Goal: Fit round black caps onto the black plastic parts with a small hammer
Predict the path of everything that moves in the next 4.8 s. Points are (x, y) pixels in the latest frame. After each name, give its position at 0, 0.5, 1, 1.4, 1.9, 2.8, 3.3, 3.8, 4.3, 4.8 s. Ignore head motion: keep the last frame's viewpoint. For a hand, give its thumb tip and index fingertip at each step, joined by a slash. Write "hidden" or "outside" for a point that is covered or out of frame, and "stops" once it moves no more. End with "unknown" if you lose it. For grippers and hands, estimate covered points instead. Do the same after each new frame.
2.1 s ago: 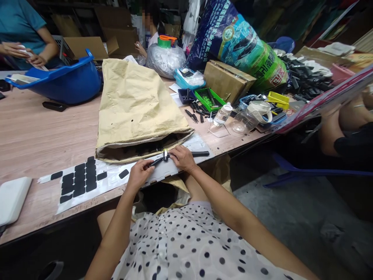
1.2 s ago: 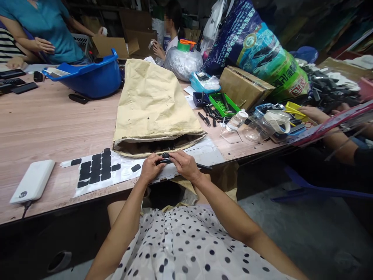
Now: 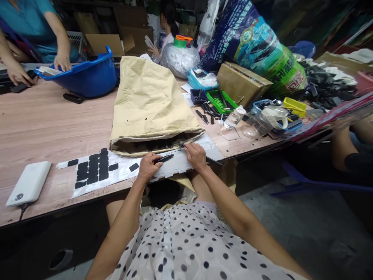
small hammer with black handle: (199, 155) (200, 153) (194, 158) (186, 165) (186, 168) (189, 163) (189, 168) (189, 168) (189, 164) (186, 167)
right hand: (184, 148)/(182, 146) (184, 146)/(183, 145) (180, 149)/(176, 145) (169, 159)/(166, 156) (169, 160)/(165, 157) (176, 155)/(172, 153) (175, 157)/(171, 155) (174, 158)/(170, 155) (173, 156)/(168, 152) (170, 159)/(166, 155)

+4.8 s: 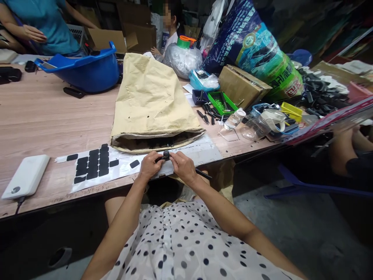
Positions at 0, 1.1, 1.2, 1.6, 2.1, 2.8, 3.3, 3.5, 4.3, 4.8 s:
small hammer with black handle: (186, 166) (199, 157) (200, 157) (199, 157) (199, 157) (199, 157) (200, 157) (193, 159) (188, 170) (199, 156)
left hand: (163, 159)/(164, 158) (159, 154)/(155, 163) (161, 160)/(158, 169) (160, 195)/(161, 198) (156, 151)/(155, 151) (155, 158)/(154, 158) (160, 160)/(161, 158) stops
right hand: (171, 157)/(166, 153) (186, 150)/(183, 147) (185, 150)/(183, 147) (185, 150)/(183, 147) (185, 150)/(183, 147) (185, 150)/(182, 147) (191, 152)/(190, 153) (186, 155)/(183, 155) (177, 163)/(173, 160) (188, 151)/(187, 150)

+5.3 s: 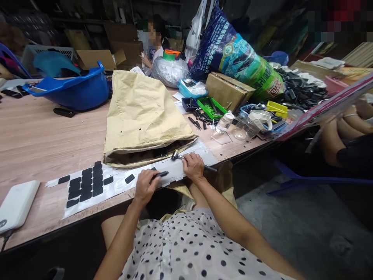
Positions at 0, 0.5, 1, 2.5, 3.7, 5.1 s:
small hammer with black handle: (194, 163) (193, 162) (192, 162) (184, 175) (193, 162) (194, 163)
long black plastic part: hidden hidden hidden (157, 169) (172, 205) hidden
left hand: (159, 176)/(161, 175) (166, 205)/(170, 202) (145, 153)/(144, 154) (159, 170)/(160, 166) (171, 205)/(176, 204) (132, 166)/(132, 164)
right hand: (183, 158)/(182, 157) (182, 158)/(182, 158) (182, 159)/(181, 157) (173, 169)/(167, 165) (183, 160)/(180, 158) (184, 161)/(181, 158)

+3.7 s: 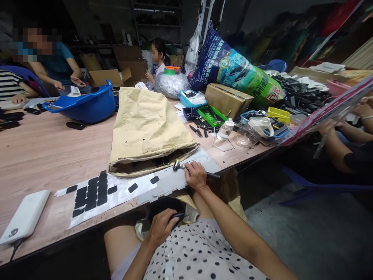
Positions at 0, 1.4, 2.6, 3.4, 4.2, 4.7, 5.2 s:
small hammer with black handle: (196, 170) (197, 172) (184, 186) (197, 174) (202, 168) stops
long black plastic part: hidden (135, 176) (158, 179) (163, 178) (175, 210) hidden hidden
left hand: (175, 216)/(180, 216) (136, 175)/(136, 173) (161, 180)/(163, 178) (161, 181)/(162, 176) (173, 208)/(174, 204) (165, 188)/(168, 189) (152, 160)/(151, 162)
right hand: (186, 169)/(183, 166) (187, 169)/(184, 166) (174, 181)/(166, 176) (188, 169)/(182, 165) (191, 164)/(188, 162) stops

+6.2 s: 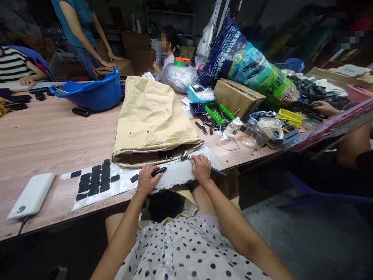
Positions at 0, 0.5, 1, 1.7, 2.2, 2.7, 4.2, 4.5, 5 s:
small hammer with black handle: (203, 165) (183, 180) (187, 178) (199, 164) (200, 165) (200, 164) (189, 173) (184, 179) (190, 176)
long black plastic part: (159, 171) (158, 171) (160, 170) (160, 171) (169, 196) hidden hidden hidden hidden
left hand: (159, 173)/(160, 169) (159, 173)/(160, 171) (160, 173)/(161, 170) (161, 173)/(161, 170) (167, 197)/(171, 195) (166, 210)/(169, 205) (161, 171)/(162, 169) stops
right hand: (193, 160)/(190, 158) (173, 173)/(168, 169) (175, 171)/(170, 167) (190, 161)/(187, 160) (188, 162)/(186, 160) (188, 162)/(186, 159) (179, 168)/(174, 165) (172, 173)/(165, 168) (177, 170)/(171, 165)

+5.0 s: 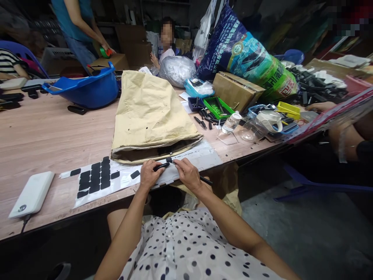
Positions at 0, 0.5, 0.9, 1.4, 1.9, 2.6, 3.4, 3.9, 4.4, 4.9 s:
small hammer with black handle: (189, 171) (199, 156) (198, 156) (198, 155) (198, 156) (197, 156) (184, 171) (189, 171) (198, 157) (197, 157)
long black plastic part: (161, 166) (162, 167) (167, 177) hidden hidden hidden hidden hidden hidden hidden
long black plastic part: hidden hidden hidden hidden hidden (159, 163) (159, 167) (161, 167) (162, 167) (171, 186)
left hand: (162, 167)/(162, 165) (162, 168)/(164, 165) (166, 178)/(168, 176) (163, 203)/(167, 197) (167, 165)/(168, 164) (160, 164)/(160, 162) (163, 168)/(163, 167) (163, 168)/(164, 165) (164, 169)/(163, 165) (172, 188)/(173, 186)
right hand: (177, 166)/(171, 161) (187, 154)/(183, 153) (185, 155)/(183, 153) (185, 154)/(183, 152) (184, 154)/(183, 152) (184, 155)/(182, 152) (171, 167)/(163, 162) (176, 165)/(169, 160) (185, 157)/(180, 155) (184, 156)/(181, 154)

